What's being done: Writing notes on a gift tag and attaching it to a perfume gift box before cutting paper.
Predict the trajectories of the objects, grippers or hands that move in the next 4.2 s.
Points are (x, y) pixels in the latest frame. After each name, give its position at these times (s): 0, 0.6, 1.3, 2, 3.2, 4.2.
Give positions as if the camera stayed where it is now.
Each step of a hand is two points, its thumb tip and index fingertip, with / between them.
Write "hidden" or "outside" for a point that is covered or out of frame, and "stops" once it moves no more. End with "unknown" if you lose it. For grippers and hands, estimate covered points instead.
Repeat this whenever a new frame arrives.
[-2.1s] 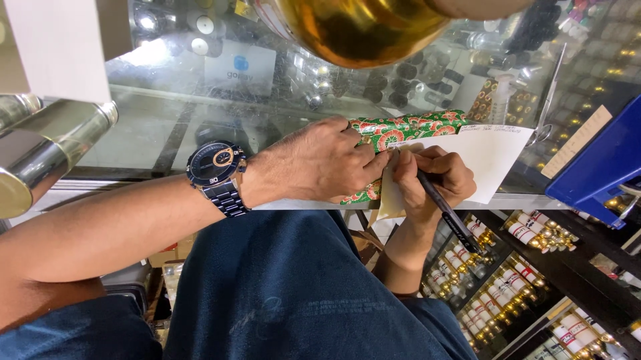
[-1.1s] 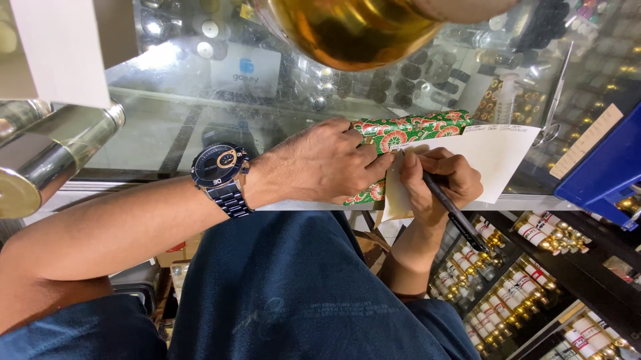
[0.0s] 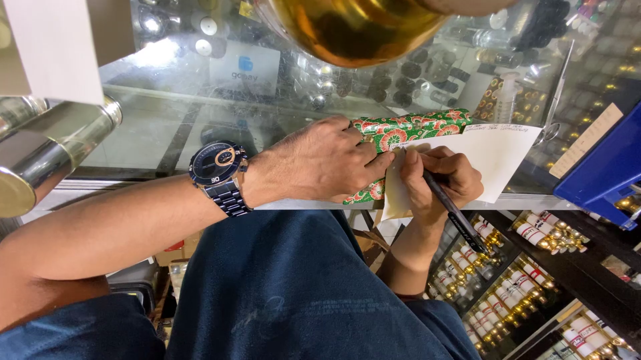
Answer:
black pen: (454, 212) (452, 212) (453, 212) (456, 212) (459, 212) (439, 205)
left hand: (367, 165)/(376, 163) (365, 165)/(373, 162) (365, 168)/(381, 159) (368, 168)/(383, 157) (374, 172)/(385, 159) (362, 167)/(355, 172)
right hand: (410, 150)/(426, 170) (408, 150)/(425, 170) (411, 148)/(427, 170) (412, 150)/(427, 174) (418, 147)/(432, 173) (390, 161)/(414, 166)

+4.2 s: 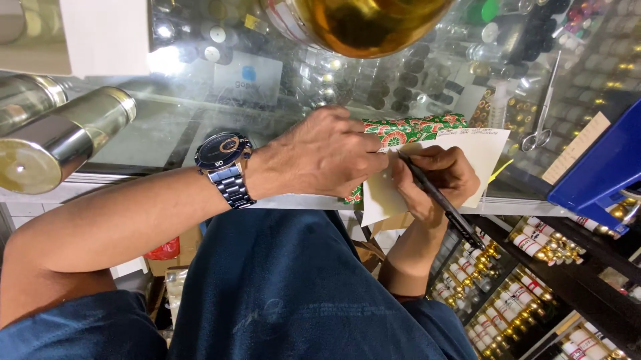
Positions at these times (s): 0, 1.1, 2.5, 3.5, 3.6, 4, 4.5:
right hand: (393, 160)/(416, 165) (394, 155)/(413, 172) (406, 151)/(422, 169) (407, 150)/(424, 171) (407, 150)/(423, 168) (398, 154)/(415, 170) (397, 152)/(415, 171)

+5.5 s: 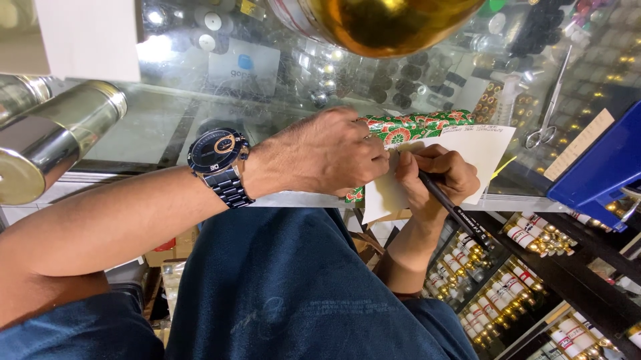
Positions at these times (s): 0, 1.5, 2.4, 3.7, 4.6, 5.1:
black pen: (453, 209) (455, 209) (457, 211) (455, 201) (422, 204) (460, 210)
white paper sheet: (475, 152) (477, 153) (479, 154) (396, 190) (406, 190) (431, 199)
left hand: (362, 164)/(360, 166) (363, 163)/(364, 165) (364, 163)/(365, 165) (367, 171)/(366, 165) (378, 184)/(358, 180) (387, 163)/(428, 157)
right hand: (403, 150)/(422, 172) (409, 149)/(428, 175) (413, 150)/(429, 175) (407, 159)/(428, 166) (423, 158)/(428, 177) (451, 167)/(480, 182)

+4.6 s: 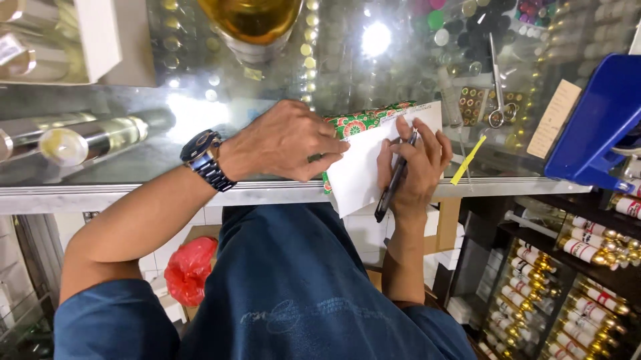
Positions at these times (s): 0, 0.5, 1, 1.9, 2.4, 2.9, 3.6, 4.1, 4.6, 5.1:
black pen: (395, 180) (426, 177) (425, 175) (420, 179) (422, 179) (416, 180) stops
white paper sheet: (373, 165) (389, 164) (394, 158) (382, 165) (373, 176) (360, 174) stops
left hand: (340, 155)/(327, 158) (336, 130)/(365, 120) (355, 136)/(364, 113) (350, 148)/(354, 123) (344, 146)/(340, 121) (342, 147)/(337, 117) (336, 139)/(337, 112) stops
right hand: (388, 140)/(394, 154) (409, 140)/(434, 147) (402, 140)/(432, 148) (406, 145)/(425, 141) (377, 156)/(380, 150) (360, 157)/(378, 155) (363, 148)/(382, 157) stops

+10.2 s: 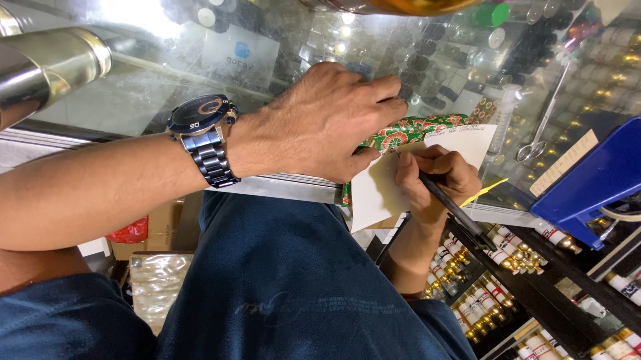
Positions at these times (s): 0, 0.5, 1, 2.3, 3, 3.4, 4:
black pen: (456, 211) (456, 211) (457, 210) (461, 210) outside (444, 27) (444, 27)
white paper sheet: (392, 185) (392, 185) (392, 184) (396, 185) (453, 194) (458, 195) (443, 179)
small metal scissors: (544, 122) (544, 122) (544, 122) (544, 122) (544, 122) (544, 122) (602, 103)
left hand: (377, 150)/(383, 117) (376, 150)/(382, 118) (376, 147)/(384, 117) (379, 149)/(386, 114) (400, 149)/(396, 117) (413, 156)/(402, 129) (443, 164)/(445, 103)
right hand: (404, 152)/(423, 175) (404, 152)/(427, 178) (403, 153)/(422, 174) (406, 153)/(425, 172) (420, 19)/(468, 27) (625, 99)/(629, 99) (585, 109)/(585, 119)

